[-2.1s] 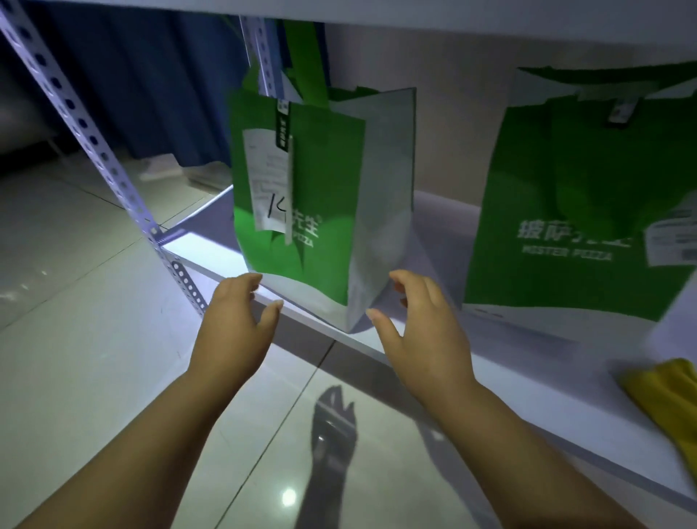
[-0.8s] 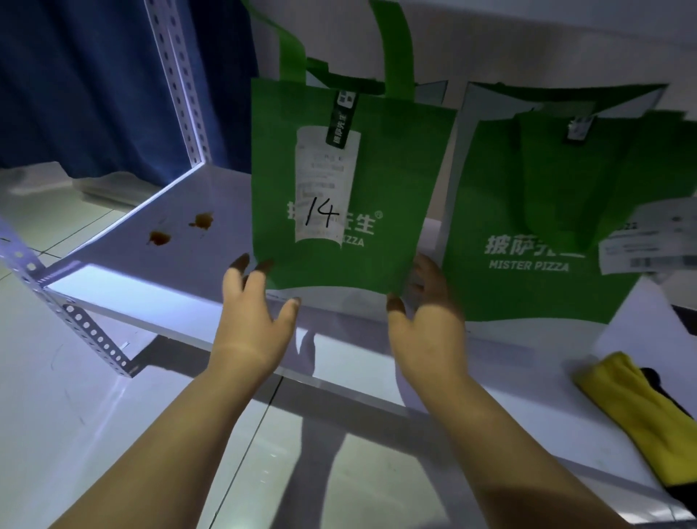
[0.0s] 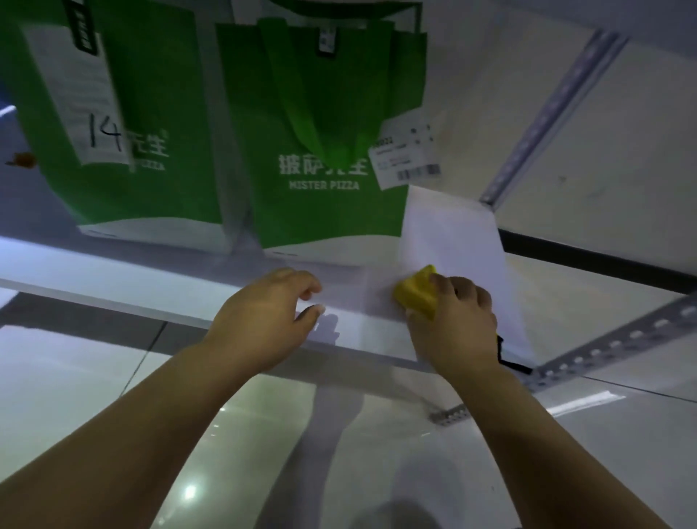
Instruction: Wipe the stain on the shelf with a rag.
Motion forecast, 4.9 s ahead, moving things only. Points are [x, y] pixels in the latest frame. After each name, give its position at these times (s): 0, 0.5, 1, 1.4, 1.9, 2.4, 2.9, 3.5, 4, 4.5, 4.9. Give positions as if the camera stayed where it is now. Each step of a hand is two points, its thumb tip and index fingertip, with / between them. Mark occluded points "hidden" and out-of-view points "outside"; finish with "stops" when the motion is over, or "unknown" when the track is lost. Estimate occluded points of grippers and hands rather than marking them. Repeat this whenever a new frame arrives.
yellow rag with black trim: [436, 303] [435, 315] [341, 336] [89, 279] outside outside outside outside outside outside outside
left hand: [322, 301]/[321, 281] [346, 341]/[342, 321] [244, 370]/[236, 349] [24, 302]/[25, 292] outside outside outside outside outside outside outside
right hand: [416, 310]/[435, 273] [437, 333]/[432, 292] [340, 348]/[331, 294] [123, 301]/[110, 244] outside outside outside outside [27, 163]/[48, 140] [5, 145]/[34, 134] outside/[11, 145]

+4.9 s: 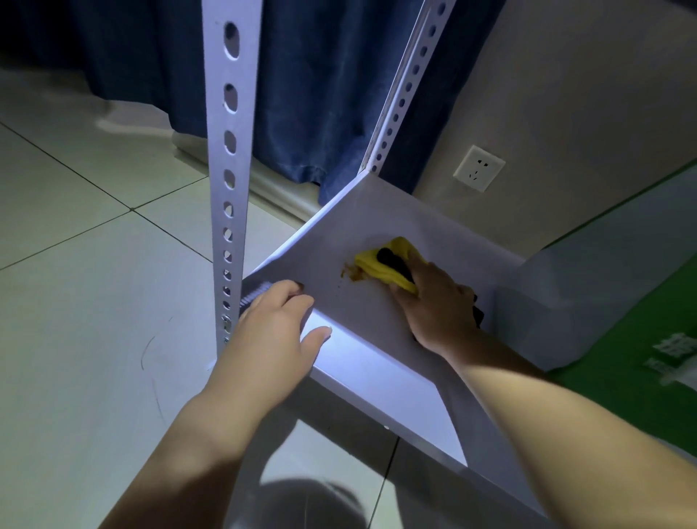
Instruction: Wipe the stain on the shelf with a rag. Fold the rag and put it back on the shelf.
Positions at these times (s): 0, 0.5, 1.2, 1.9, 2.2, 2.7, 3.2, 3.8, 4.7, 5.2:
yellow rag with black trim: [394, 268] [374, 297] [399, 287] [354, 311] [391, 294] [411, 406] hidden hidden hidden hidden
left hand: [326, 320]/[313, 293] [284, 324]/[296, 316] [270, 341]/[280, 335] [288, 339]/[288, 341] [284, 340]/[285, 343] [339, 477]/[346, 438] unknown
right hand: [394, 275]/[401, 247] [371, 316]/[368, 278] [386, 296]/[399, 275] [353, 334]/[343, 293] [380, 316]/[386, 278] [439, 423]/[407, 391] unknown

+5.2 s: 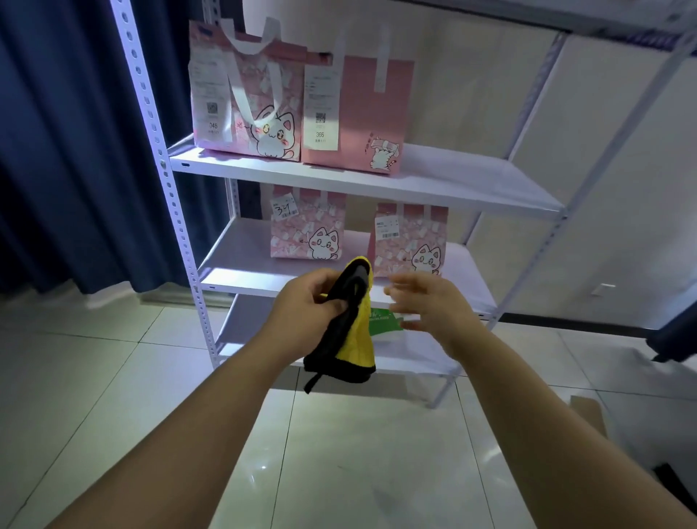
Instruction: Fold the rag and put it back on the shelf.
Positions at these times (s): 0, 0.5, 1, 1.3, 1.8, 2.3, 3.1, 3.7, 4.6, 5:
yellow rag with black trim: [346, 325] [369, 306] [440, 272] [436, 285] [433, 257] [427, 250] [418, 238] [412, 259] [411, 292] [407, 315]
left hand: [342, 302]/[356, 283] [339, 290]/[366, 279] [431, 248]/[436, 200] [451, 227]/[456, 221] [410, 228]/[389, 213] [357, 215]/[359, 209] [347, 205]/[326, 186] [325, 208]/[317, 193] [401, 257]/[400, 260] [406, 251]/[413, 262]
right hand: [389, 293]/[386, 280] [385, 301]/[388, 282] [446, 245]/[445, 222] [464, 228]/[467, 215] [484, 237]/[502, 233] [524, 219]/[514, 229] [547, 185]/[524, 194] [514, 228]/[519, 216] [431, 261]/[431, 260] [408, 272]/[409, 267]

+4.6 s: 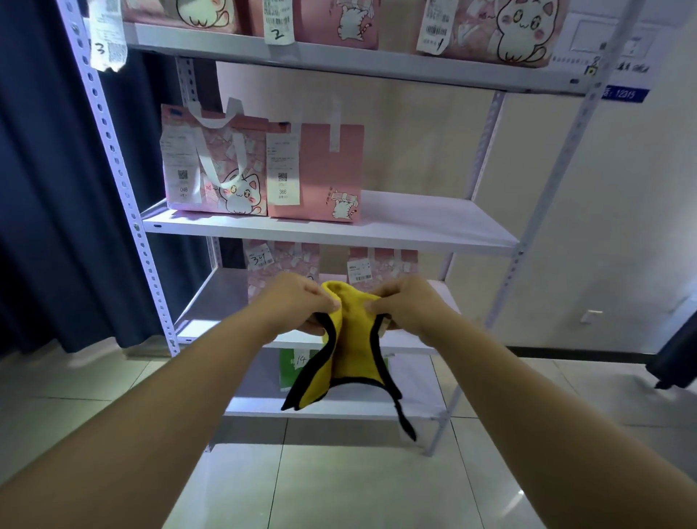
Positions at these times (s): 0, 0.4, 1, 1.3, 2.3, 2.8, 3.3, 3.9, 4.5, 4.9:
yellow rag with black trim: [348, 340] [342, 364] [368, 337] [382, 313] [474, 198] [466, 207] [474, 211] [459, 223] [465, 220] [472, 218]
left hand: [337, 307]/[335, 310] [340, 302]/[348, 311] [326, 327]/[314, 320] [354, 277]/[344, 267] [442, 171]/[444, 167] [440, 216]/[443, 213] [447, 212]/[447, 209] [436, 215]/[432, 210] [441, 216]/[444, 212] [464, 225]/[460, 214]
right hand: [367, 308]/[367, 308] [341, 322]/[345, 316] [393, 283]/[379, 273] [439, 276]/[427, 269] [507, 180]/[500, 176] [492, 222]/[486, 217] [495, 219]/[488, 214] [478, 223]/[476, 215] [470, 227]/[470, 225] [476, 227]/[469, 228]

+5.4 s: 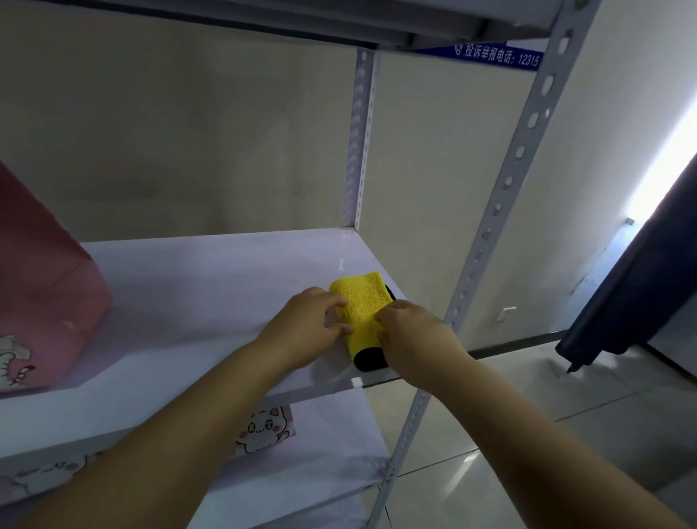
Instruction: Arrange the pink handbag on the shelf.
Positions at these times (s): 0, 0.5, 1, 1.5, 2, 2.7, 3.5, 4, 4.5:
yellow rag with black trim: [365, 319] [379, 332] stops
pink cat handbag labeled 1: outside outside outside outside outside hidden [104, 257] [237, 292] [241, 276]
left hand: [352, 323]/[350, 296] [327, 308]/[322, 283] unknown
right hand: [383, 332]/[378, 323] [377, 276]/[369, 276] [353, 85]/[327, 107] unknown

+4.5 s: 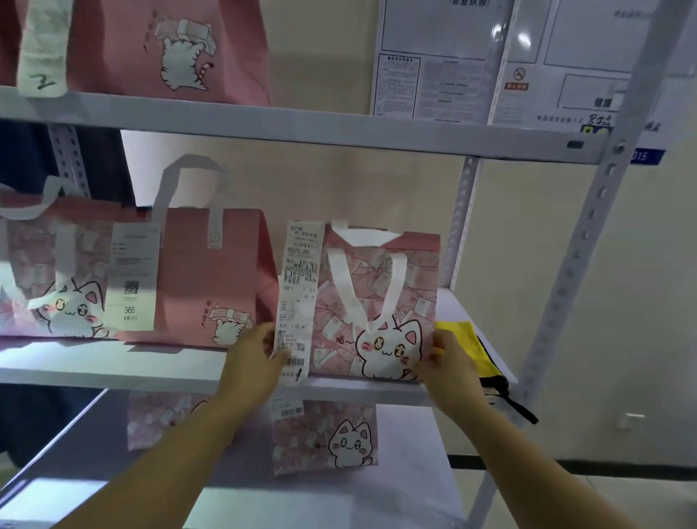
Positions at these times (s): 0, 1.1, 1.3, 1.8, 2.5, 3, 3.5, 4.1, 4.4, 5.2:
pink cat handbag labeled 3: [7, 44] [7, 44] [7, 44] [7, 44] outside outside outside outside outside [409, 7]
left hand: [289, 350]/[288, 328] [41, 237]/[25, 200] outside outside outside outside unknown
right hand: [409, 358]/[420, 344] [220, 216]/[226, 203] [71, 159]/[79, 144] outside outside outside outside outside outside [500, 67]/[526, 1]

